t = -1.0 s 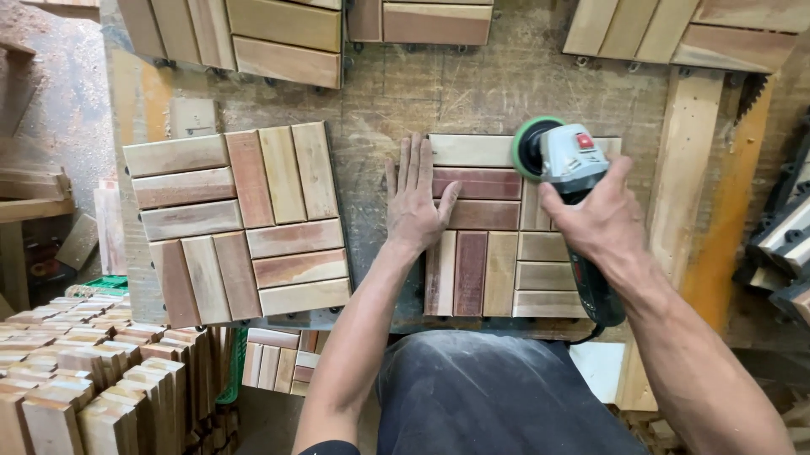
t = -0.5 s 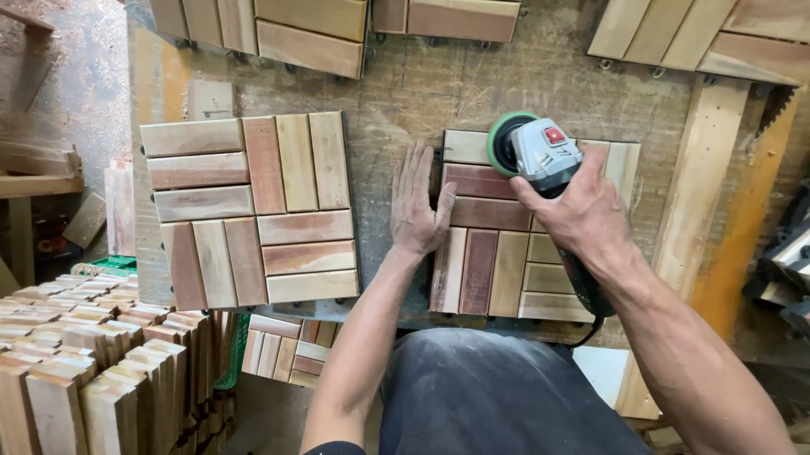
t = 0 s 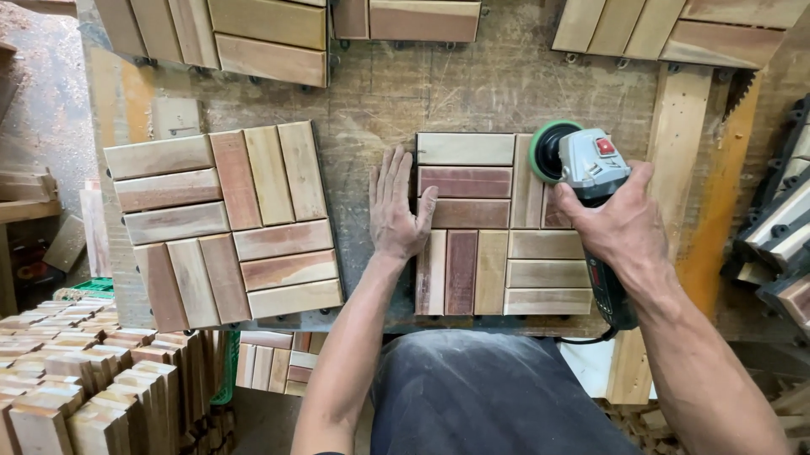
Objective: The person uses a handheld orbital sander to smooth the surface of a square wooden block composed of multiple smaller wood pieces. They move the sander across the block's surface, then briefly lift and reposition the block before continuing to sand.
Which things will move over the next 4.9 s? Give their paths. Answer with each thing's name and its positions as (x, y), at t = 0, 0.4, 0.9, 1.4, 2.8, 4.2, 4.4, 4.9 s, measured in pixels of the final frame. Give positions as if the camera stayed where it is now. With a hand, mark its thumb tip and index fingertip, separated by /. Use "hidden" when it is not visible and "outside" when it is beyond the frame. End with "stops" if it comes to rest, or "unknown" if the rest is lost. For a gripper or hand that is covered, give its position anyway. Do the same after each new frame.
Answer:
handheld sander with green pad: (591, 179) (560, 179) (471, 168) (480, 165) (521, 200) (633, 217) (610, 196) (508, 189)
left hand: (432, 191)/(408, 156) (434, 190)/(409, 156) (428, 196)/(396, 158) (429, 197)/(399, 157) (447, 105)/(428, 145) (523, 208)/(515, 147) (487, 192)/(471, 139) (424, 141)/(433, 122)
right hand: (562, 188)/(624, 175) (533, 188)/(595, 169) (449, 187)/(502, 147) (457, 180)/(513, 143) (501, 218)/(543, 172) (605, 218)/(665, 203) (581, 197)/(637, 181) (484, 206)/(535, 159)

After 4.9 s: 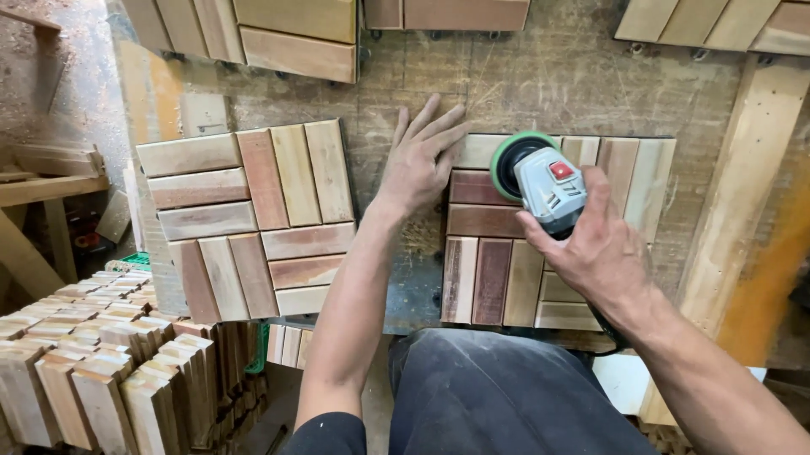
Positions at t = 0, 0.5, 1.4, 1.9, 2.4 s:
handheld sander with green pad: (552, 202) (505, 223) (622, 234) (629, 211) (658, 261)
left hand: (460, 143)/(471, 122) (436, 117)/(448, 91) (530, 179)/(511, 129) stops
right hand: (523, 220)/(586, 170) (483, 250)/(540, 187) (594, 244)/(665, 205) (601, 222)/(670, 184) (625, 271)/(695, 240)

